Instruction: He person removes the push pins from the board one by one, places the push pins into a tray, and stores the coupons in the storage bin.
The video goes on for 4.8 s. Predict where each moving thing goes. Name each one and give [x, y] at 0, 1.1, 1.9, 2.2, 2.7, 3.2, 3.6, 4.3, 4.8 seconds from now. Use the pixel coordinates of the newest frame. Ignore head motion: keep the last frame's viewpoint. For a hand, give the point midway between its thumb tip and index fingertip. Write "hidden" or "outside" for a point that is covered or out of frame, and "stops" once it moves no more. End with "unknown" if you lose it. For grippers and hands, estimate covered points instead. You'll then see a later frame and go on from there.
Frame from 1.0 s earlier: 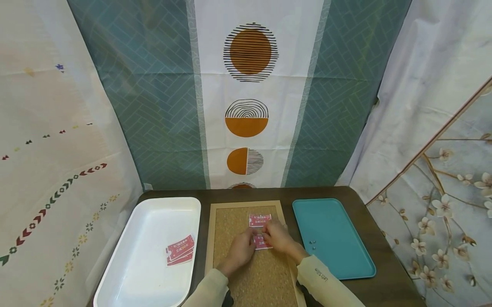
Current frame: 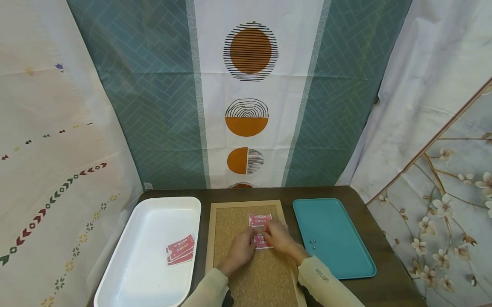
pink coupon: [263, 241] [255, 235] [235, 225] [228, 221] [212, 217] [194, 220] [188, 225] [183, 240] [182, 243]
small push pin: [264, 233] [271, 229] [285, 233] [289, 233] [296, 234] [306, 237] [310, 240] [312, 242] [312, 243]
left hand: [254, 239] [244, 233] [225, 224] [217, 221] [200, 218] [182, 221] [176, 226] [172, 240] [171, 240]
right hand: [262, 234] [269, 231] [284, 233] [287, 232] [295, 234] [304, 237] [309, 240] stops

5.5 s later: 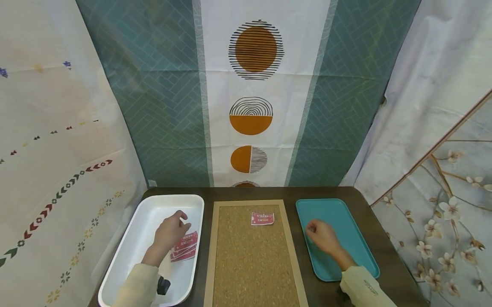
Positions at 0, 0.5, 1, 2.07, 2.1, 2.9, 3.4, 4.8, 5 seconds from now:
left hand: [185, 224] [200, 219] [211, 216] [232, 215] [232, 215] [243, 218] [249, 215] [254, 216] [254, 215]
right hand: [306, 231] [295, 225] [286, 223] [273, 217] [273, 217] [266, 214] [263, 213] stops

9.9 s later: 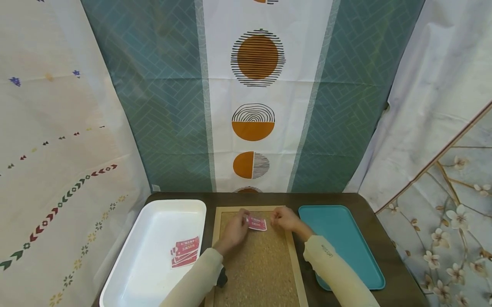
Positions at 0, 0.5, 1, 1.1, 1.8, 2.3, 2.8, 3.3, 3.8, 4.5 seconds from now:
pink coupon: [256, 223] [251, 219] [243, 217] [240, 216] [230, 216] [221, 218] [207, 220] [199, 223] [192, 231] [188, 240]
red push pin: [271, 222] [275, 223] [278, 226] [281, 227] [289, 232] [297, 235] [307, 237] [313, 240] [317, 242] [321, 245]
left hand: [247, 218] [241, 214] [233, 213] [231, 213] [218, 214] [208, 216] [195, 219] [186, 223] [178, 232] [174, 238]
right hand: [271, 222] [274, 226] [277, 228] [279, 229] [287, 233] [294, 235] [305, 241] [312, 243] [315, 245] [319, 247]

